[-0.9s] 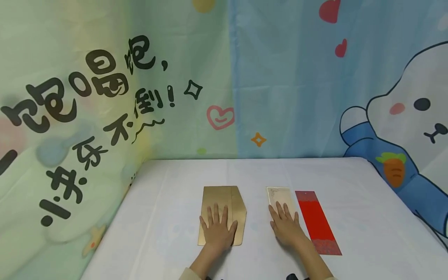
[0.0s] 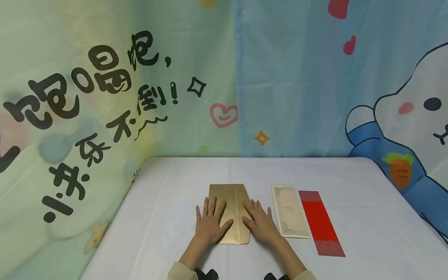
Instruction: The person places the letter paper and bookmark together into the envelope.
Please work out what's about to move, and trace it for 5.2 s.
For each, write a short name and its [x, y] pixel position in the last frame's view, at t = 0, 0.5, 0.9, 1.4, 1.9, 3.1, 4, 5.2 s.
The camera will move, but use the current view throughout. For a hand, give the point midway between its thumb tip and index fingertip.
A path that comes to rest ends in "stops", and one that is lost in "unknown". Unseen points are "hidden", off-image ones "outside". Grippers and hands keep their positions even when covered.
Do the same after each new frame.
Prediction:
right hand: [252, 206] [251, 207] [249, 207] [248, 207] [248, 206] [248, 208] [249, 210] [284, 208]

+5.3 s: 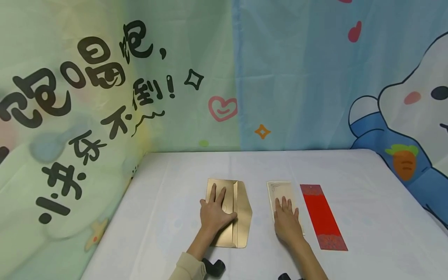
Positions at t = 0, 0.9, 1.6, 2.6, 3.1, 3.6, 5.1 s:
cream letter paper: [284, 207] [273, 210] [274, 209] [271, 205] [253, 208] [248, 211] [240, 214]
right hand: [282, 204] [277, 204] [279, 204] [280, 200] [263, 204] [259, 209] [250, 209]

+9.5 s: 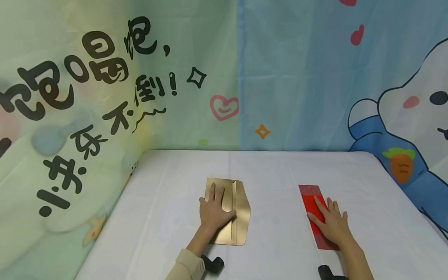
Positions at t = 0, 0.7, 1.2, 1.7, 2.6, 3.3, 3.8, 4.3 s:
red bookmark: [320, 215] [320, 216] [318, 215] [314, 213] [283, 204] [249, 208] [247, 210] [248, 212]
right hand: [317, 202] [317, 204] [316, 204] [319, 202] [295, 192] [262, 199] [259, 201] [259, 203]

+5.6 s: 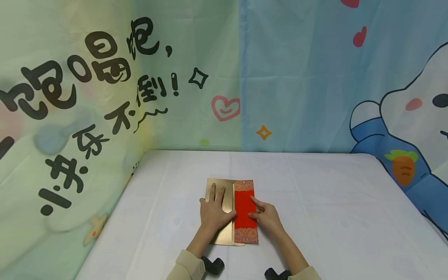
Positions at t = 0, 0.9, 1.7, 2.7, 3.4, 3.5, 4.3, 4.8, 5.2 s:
red bookmark: [246, 211] [242, 212] [240, 213] [240, 212] [239, 211] [239, 211] [234, 214] stops
right hand: [258, 202] [252, 206] [250, 207] [247, 208] [250, 206] [250, 206] [245, 212] [242, 211] unknown

